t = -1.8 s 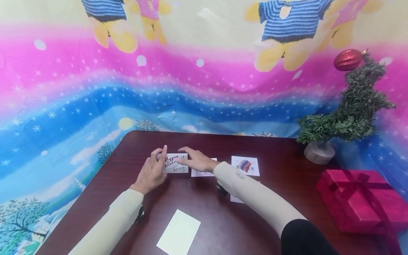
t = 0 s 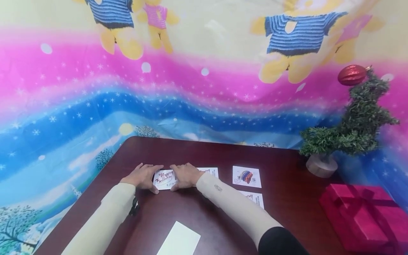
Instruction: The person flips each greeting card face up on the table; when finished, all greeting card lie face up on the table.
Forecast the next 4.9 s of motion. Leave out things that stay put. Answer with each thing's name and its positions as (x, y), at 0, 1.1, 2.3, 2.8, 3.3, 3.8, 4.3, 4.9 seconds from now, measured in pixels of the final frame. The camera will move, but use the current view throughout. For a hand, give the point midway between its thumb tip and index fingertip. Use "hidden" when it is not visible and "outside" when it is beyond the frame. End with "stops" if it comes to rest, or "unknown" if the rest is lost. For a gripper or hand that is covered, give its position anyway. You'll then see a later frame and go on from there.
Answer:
greeting card with cake picture: (178, 242) (178, 242) (179, 220) (182, 216) (183, 215) stops
left hand: (161, 180) (169, 190) (181, 220) (180, 218) (181, 217) (185, 218) stops
right hand: (172, 179) (179, 182) (186, 213) stops

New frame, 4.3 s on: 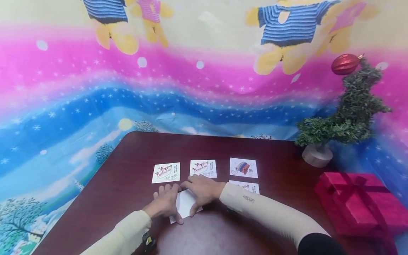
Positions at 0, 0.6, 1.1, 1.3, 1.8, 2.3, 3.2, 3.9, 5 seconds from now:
greeting card with cake picture: (184, 204) (184, 204) (183, 206) (184, 206) (187, 197) (187, 186) (192, 190) (190, 181) (190, 178)
left hand: (183, 208) (183, 209) (183, 209) (183, 210) (186, 199) (191, 190) (188, 182) (181, 176) (182, 182)
right hand: (187, 203) (187, 203) (188, 205) (187, 206) (187, 199) (189, 187) (189, 179) (196, 173) (195, 170)

